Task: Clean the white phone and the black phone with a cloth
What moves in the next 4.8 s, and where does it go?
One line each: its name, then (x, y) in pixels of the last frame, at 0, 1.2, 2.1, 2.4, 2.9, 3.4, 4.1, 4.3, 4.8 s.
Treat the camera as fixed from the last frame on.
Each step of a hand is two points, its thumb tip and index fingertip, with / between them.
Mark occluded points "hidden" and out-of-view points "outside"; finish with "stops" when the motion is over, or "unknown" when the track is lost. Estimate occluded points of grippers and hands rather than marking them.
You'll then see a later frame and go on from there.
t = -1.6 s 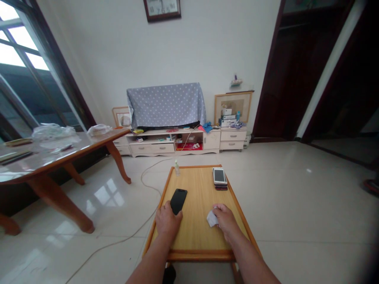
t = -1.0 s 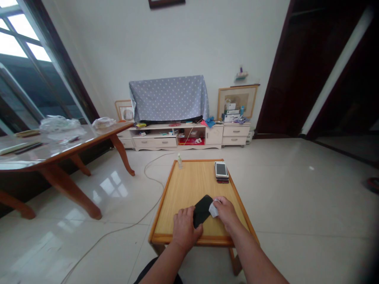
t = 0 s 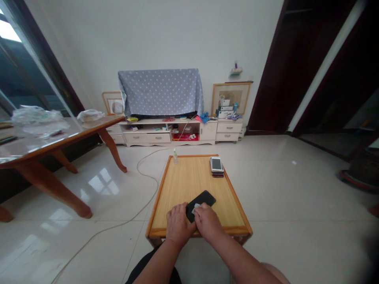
black phone: (200, 205) (196, 206) (191, 214) (197, 207) (194, 208) (194, 206) (194, 205) stops
small white cloth: (196, 208) (201, 204) (197, 204) (193, 208) (198, 203) (202, 195) (198, 197) (192, 203) (191, 205)
left hand: (194, 218)/(189, 205) (194, 222)/(188, 207) (195, 227)/(185, 211) (194, 226)/(184, 210) (192, 223)/(184, 203) (191, 222)/(185, 202) stops
right hand: (199, 212)/(197, 215) (201, 204)/(204, 207) (197, 206)/(198, 207) (196, 209)/(194, 209) (199, 207)/(196, 204) (199, 205)/(195, 198) (198, 206)/(194, 199) (195, 209)/(190, 202) (194, 211)/(189, 202)

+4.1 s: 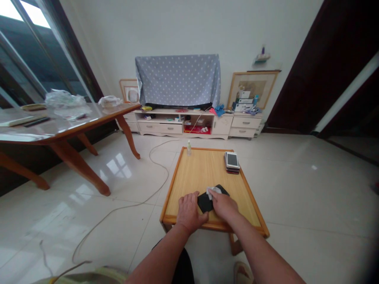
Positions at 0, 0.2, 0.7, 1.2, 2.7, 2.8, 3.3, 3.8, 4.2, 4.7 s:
small white cloth: (213, 192) (207, 197) (205, 198) (208, 202) (224, 196) (222, 196) (210, 195) (223, 187) (229, 193) (230, 193)
right hand: (214, 201)/(209, 192) (211, 203)/(205, 195) (209, 205)/(204, 195) (213, 208)/(207, 198) (223, 206)/(218, 198) (222, 205)/(216, 197) (212, 203)/(206, 194) (222, 196)/(217, 188) (227, 202)/(224, 193) (234, 194)/(231, 193)

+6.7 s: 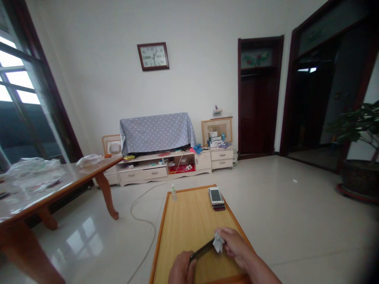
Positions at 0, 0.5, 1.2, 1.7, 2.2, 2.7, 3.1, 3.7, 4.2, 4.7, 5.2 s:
black phone: (204, 249) (209, 247) (211, 253) (211, 255) (211, 253) (210, 254) (210, 256) (208, 257) (209, 258) (210, 258) (208, 256)
small white cloth: (218, 243) (222, 240) (221, 242) (220, 245) (218, 243) (218, 244) (218, 249) (216, 251) (209, 261) (208, 261) (212, 261)
left hand: (196, 259)/(197, 257) (201, 252)/(202, 250) (210, 276)/(200, 245) (209, 276)/(201, 250) (208, 275)/(203, 252) (209, 277)/(202, 252) (208, 276)/(203, 255) (202, 279)/(197, 256) (202, 279)/(196, 256) (205, 278)/(198, 259) (203, 276)/(196, 254)
right hand: (217, 229)/(218, 237) (220, 228)/(223, 237) (220, 229)/(222, 238) (221, 233)/(224, 241) (221, 234)/(223, 238) (222, 236)/(223, 240) (223, 240)/(221, 244) (219, 258)/(214, 249) (208, 271)/(206, 259) (207, 274)/(206, 260) (217, 270)/(213, 256)

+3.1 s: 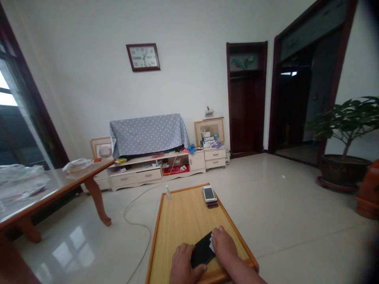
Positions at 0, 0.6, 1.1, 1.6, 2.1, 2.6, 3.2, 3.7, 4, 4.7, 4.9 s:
small white cloth: (211, 243) (209, 245) (202, 255) (202, 255) (205, 254) (206, 253) (198, 260) (190, 260) (191, 265) (207, 235) (192, 254)
left hand: (202, 269)/(197, 251) (196, 272)/(191, 252) (196, 273)/(190, 252) (198, 271)/(193, 254) (197, 269)/(190, 250) (197, 271)/(190, 254) stops
right hand: (215, 234)/(214, 239) (212, 251)/(207, 244) (202, 264)/(200, 253) (201, 267)/(199, 254) (209, 262)/(206, 250) (210, 263)/(208, 253) (210, 271)/(202, 256) (199, 273)/(190, 261) (200, 273)/(192, 267) (213, 247)/(207, 236) (202, 264)/(194, 250)

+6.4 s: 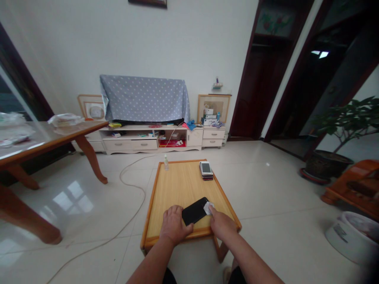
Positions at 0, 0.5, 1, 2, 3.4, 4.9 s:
small white cloth: (208, 207) (202, 213) (200, 211) (195, 209) hidden (199, 200)
left hand: (191, 225)/(185, 212) (191, 224)/(185, 212) (191, 223)/(185, 212) (190, 224)/(185, 211) (185, 220)/(185, 213) (189, 224)/(182, 204)
right hand: (212, 219)/(209, 209) (207, 214)/(204, 212) (194, 219)/(195, 207) (199, 208)/(197, 201) (186, 214)/(182, 208) (199, 205)/(197, 199)

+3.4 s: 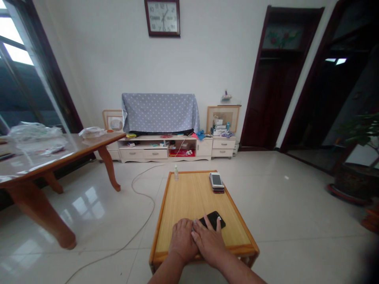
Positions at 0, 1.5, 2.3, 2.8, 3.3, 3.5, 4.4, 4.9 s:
small white cloth: hidden (211, 214) (206, 222) (219, 223) (225, 226) (223, 227) (217, 228) (204, 234)
left hand: (196, 235)/(196, 227) (200, 240)/(193, 217) (201, 238)/(197, 224) stops
right hand: (197, 228)/(193, 222) (210, 219)/(208, 213) (209, 228)/(205, 220) (219, 235)/(216, 224) (224, 236)/(223, 225) (223, 237)/(222, 226) (216, 240)/(214, 229) (207, 241)/(204, 231)

